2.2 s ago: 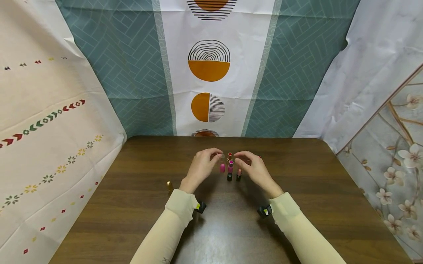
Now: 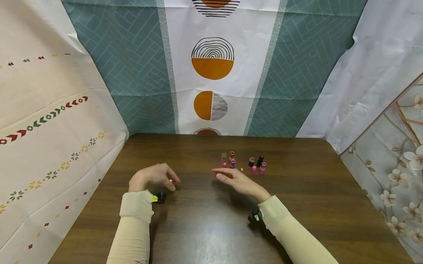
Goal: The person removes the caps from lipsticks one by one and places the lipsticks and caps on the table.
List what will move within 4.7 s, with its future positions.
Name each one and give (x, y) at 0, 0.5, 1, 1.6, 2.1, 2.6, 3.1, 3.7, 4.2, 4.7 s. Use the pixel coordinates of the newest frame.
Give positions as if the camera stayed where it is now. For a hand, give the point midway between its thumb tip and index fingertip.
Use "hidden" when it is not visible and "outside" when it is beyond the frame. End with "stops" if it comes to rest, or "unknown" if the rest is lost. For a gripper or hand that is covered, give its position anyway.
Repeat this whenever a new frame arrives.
gold lipstick tube: (174, 190) (176, 190) (182, 186) (191, 182) (201, 180) (207, 177) (212, 174) (218, 170) (223, 167) (224, 167)
gold lipstick cap: (172, 182) (173, 182) (178, 177) (187, 174) (198, 172) (205, 169) (212, 165) (219, 162) (224, 158) (225, 158)
left hand: (174, 187) (175, 186) (180, 179) (188, 173) (199, 170) (208, 166) (216, 162) (223, 157) (229, 152) (229, 153)
right hand: (213, 174) (211, 176) (204, 179) (199, 181) (201, 178) (204, 177) (209, 175) (215, 169) (220, 165) (221, 165)

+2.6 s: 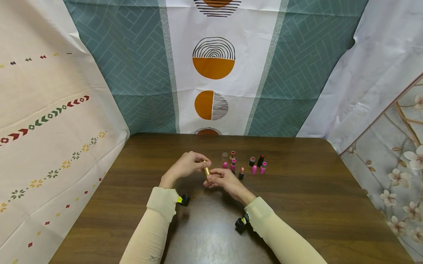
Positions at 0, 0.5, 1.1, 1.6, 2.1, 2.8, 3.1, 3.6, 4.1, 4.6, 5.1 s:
gold lipstick tube: (208, 177) (213, 173) (219, 169) (224, 166) (225, 166) (223, 165) (224, 161) (223, 156) (219, 160) (216, 165) (214, 170)
gold lipstick cap: (206, 168) (213, 164) (220, 161) (225, 157) (225, 157) (218, 151) (216, 151) (210, 156) (206, 161) (206, 167) (205, 172)
left hand: (209, 165) (217, 161) (224, 156) (230, 152) (230, 152) (219, 144) (218, 144) (212, 149) (209, 157) (209, 164) (208, 171)
right hand: (205, 177) (209, 174) (216, 169) (221, 164) (222, 164) (220, 167) (221, 164) (219, 158) (215, 164) (213, 168) (211, 173)

